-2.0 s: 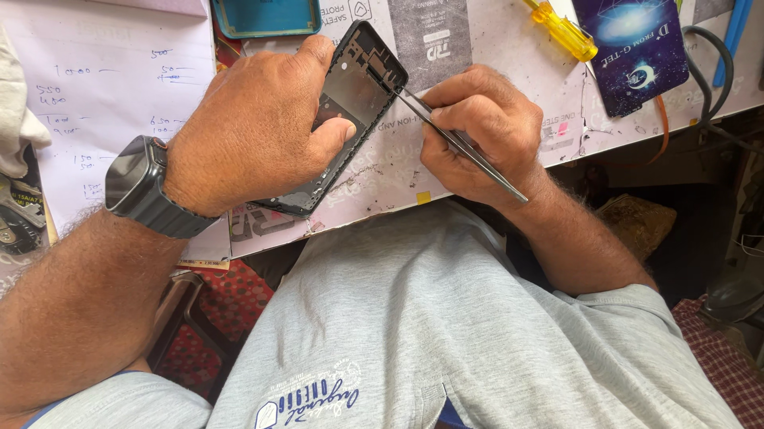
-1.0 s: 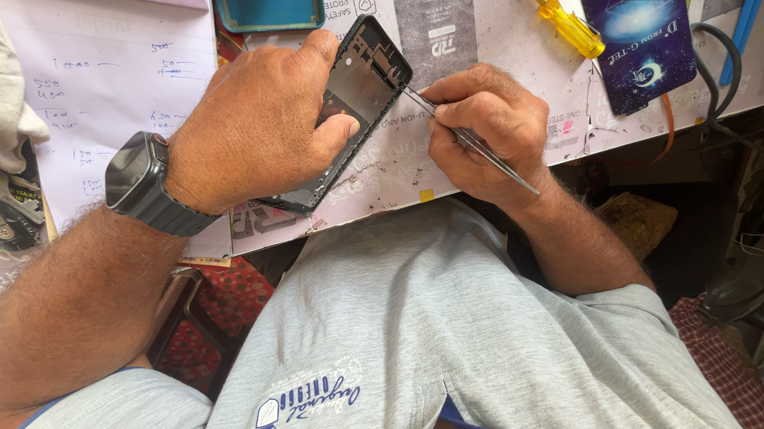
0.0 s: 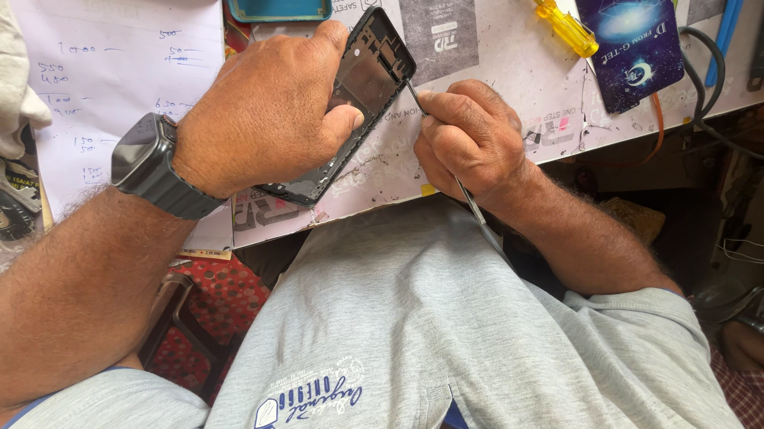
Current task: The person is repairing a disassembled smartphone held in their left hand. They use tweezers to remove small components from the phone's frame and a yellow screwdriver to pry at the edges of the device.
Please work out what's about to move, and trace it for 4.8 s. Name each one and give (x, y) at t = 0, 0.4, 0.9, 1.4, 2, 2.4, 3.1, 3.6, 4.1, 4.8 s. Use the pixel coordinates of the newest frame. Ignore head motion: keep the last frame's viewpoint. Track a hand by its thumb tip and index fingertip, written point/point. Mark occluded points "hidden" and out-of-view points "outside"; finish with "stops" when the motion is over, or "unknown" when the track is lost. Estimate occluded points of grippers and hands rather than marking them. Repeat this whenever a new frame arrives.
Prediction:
black smartphone frame: (341, 107) (340, 111) (341, 109) (343, 109) (341, 112) (343, 112) (343, 109) (345, 111) (342, 113) (329, 120)
metal tweezers: (454, 169) (470, 148) (453, 151) (482, 139) (509, 37) stops
right hand: (419, 121)/(433, 130) (436, 99)/(450, 112) (422, 118)/(438, 127) (437, 97)/(451, 114) (452, 80)/(449, 72) (412, 94)/(414, 94) (420, 90)/(422, 81) (460, 67)/(468, 72) outside/(525, 20) (542, 21)/(564, 1)

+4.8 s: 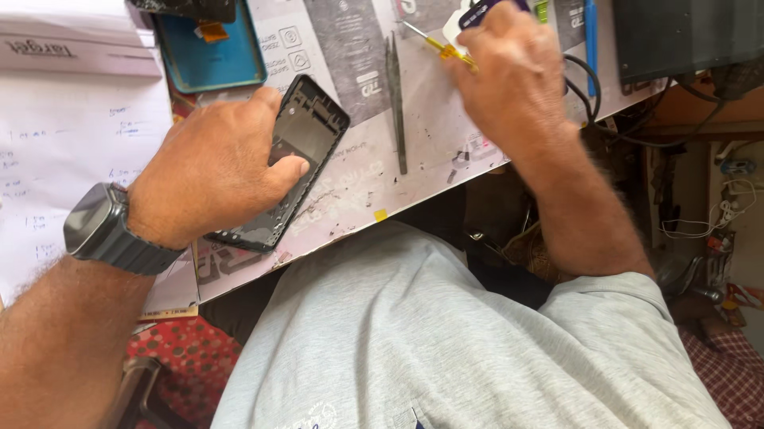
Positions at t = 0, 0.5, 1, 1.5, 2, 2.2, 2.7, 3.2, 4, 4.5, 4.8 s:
black smartphone frame: (284, 164) (291, 169) (299, 173) (297, 170) (302, 173) (303, 172) stops
yellow screwdriver: (449, 52) (449, 52) (432, 130) (438, 124) (431, 119) (430, 118) (429, 111) (437, 131) (427, 156) stops
left hand: (297, 159)/(268, 126) (310, 166)/(283, 144) (318, 169)/(296, 146) (310, 158)/(291, 119) (323, 160)/(289, 128) stops
right hand: (450, 59)/(463, 43) (435, 99)/(422, 84) (411, 114)/(415, 90) (412, 141)/(408, 118) (405, 133)/(409, 111) (402, 131)/(406, 114) (400, 123)/(408, 116) (410, 135)/(413, 118) (397, 155)/(409, 140) stops

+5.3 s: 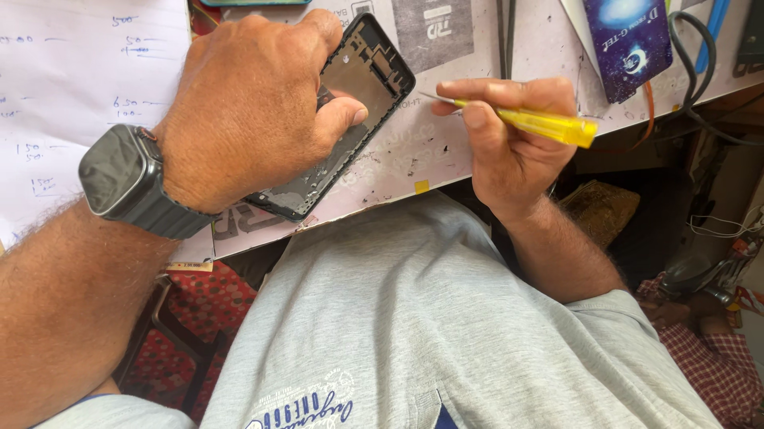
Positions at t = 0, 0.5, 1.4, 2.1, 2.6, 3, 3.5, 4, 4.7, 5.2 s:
yellow screwdriver: (511, 117) (421, 113) (384, 89) (428, 121) (467, 150) (466, 150) (461, 167) (461, 159) (451, 164) (453, 170)
left hand: (356, 109)/(321, 62) (356, 112)/(319, 60) (346, 102)/(319, 58) (357, 114)/(337, 46) (331, 94)/(313, 74) (349, 115)/(337, 65) (344, 110)/(330, 75) (344, 110)/(337, 75) (347, 107)/(339, 65) (349, 108)/(336, 74)
right hand: (477, 107)/(492, 89) (419, 101)/(408, 90) (399, 98)/(414, 82) unknown

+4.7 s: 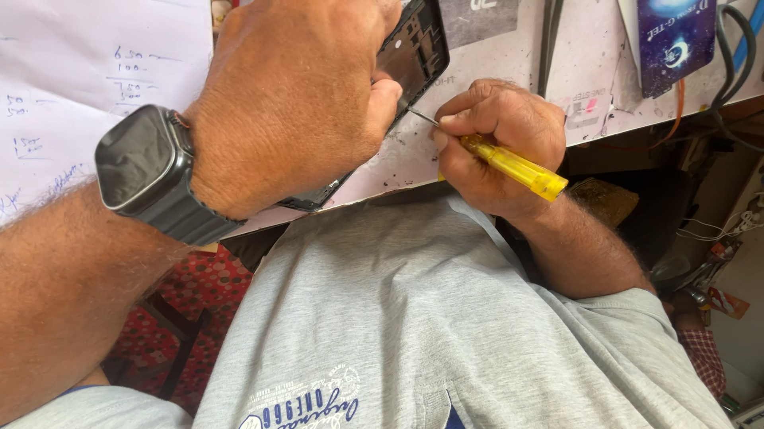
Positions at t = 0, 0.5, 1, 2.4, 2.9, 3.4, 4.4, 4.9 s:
black smartphone frame: (362, 93) (369, 93) (374, 94) (388, 116) (390, 122) (382, 110) (380, 86) (378, 88)
yellow screwdriver: (491, 154) (493, 162) (492, 156) (507, 175) (488, 177) (499, 170) (511, 133) (513, 135)
left hand: (388, 80)/(386, 27) (390, 81)/(381, 38) (396, 79)/(387, 36) (412, 85)/(402, 39) (415, 94)/(402, 49) (397, 84)/(383, 43) (398, 72)/(382, 33) (398, 72)/(386, 32)
right hand: (448, 120)/(463, 125) (449, 126)/(463, 133) (452, 129)/(454, 139) (463, 134)/(472, 133) (464, 141)/(472, 142) (463, 130)/(475, 133) (464, 109)/(479, 109) (464, 112)/(476, 112)

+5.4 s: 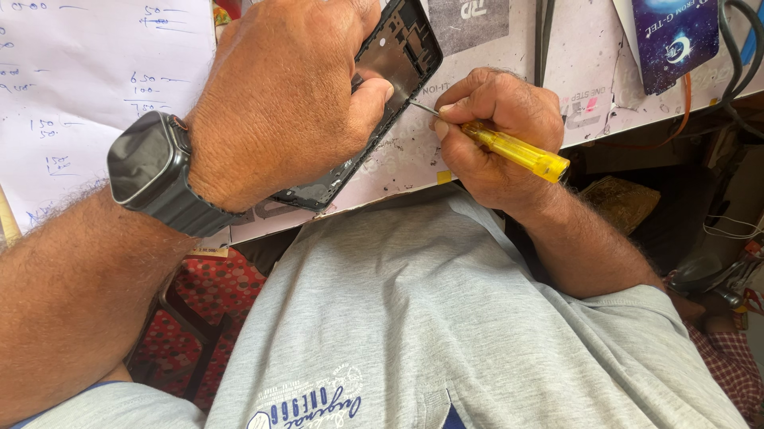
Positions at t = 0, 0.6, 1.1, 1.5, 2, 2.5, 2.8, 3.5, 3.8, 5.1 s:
left hand: (380, 79)/(368, 35) (374, 78)/(368, 35) (379, 79)/(369, 31) (375, 82)/(363, 38) (367, 78)/(362, 46) (366, 78)/(354, 45) (365, 74)/(354, 45) (374, 79)/(358, 48) (373, 78)/(350, 52) (371, 79)/(357, 36)

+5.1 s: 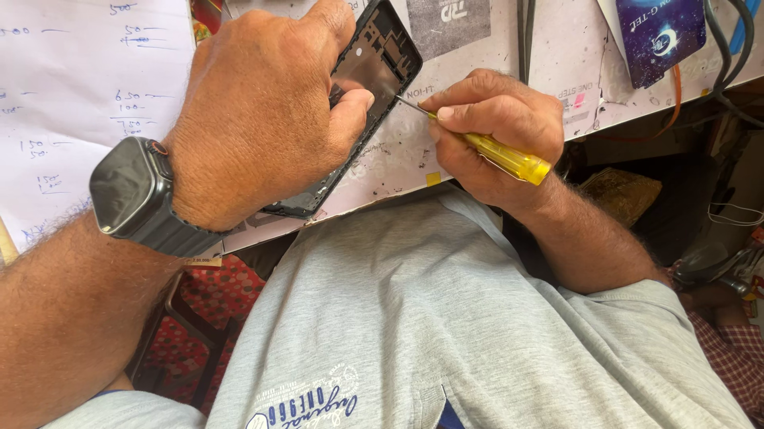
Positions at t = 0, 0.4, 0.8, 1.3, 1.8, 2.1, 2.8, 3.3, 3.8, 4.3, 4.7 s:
black smartphone frame: (347, 105) (348, 104) (346, 104) (344, 106) (347, 104) (348, 102) (340, 106) (334, 109) stops
metal tweezers: (525, 29) (525, 29) (525, 29) (525, 29) (525, 29) (525, 29) (525, 29) (525, 29) (508, 101) (507, 127) (488, 137)
yellow screwdriver: (477, 139) (473, 163) (468, 152) (469, 156) (462, 163) (467, 164) (531, 94) (480, 24) stops
left hand: (354, 86)/(337, 44) (352, 87)/(332, 49) (356, 85)/(332, 53) (350, 88)/(328, 52) (359, 84)/(333, 53) (359, 82)/(334, 54) (353, 84)/(323, 54) (349, 79)/(324, 50) (344, 80)/(326, 44) stops
right hand: (431, 127)/(443, 125) (425, 134)/(437, 136) (427, 135)/(438, 132) (426, 132)/(438, 133) (423, 141)/(433, 141) (424, 138)/(437, 139) (461, 86)/(497, 46) (511, 32)/outside (557, 77)/(553, 39) (463, 139)/(474, 100) (442, 127)/(478, 114)

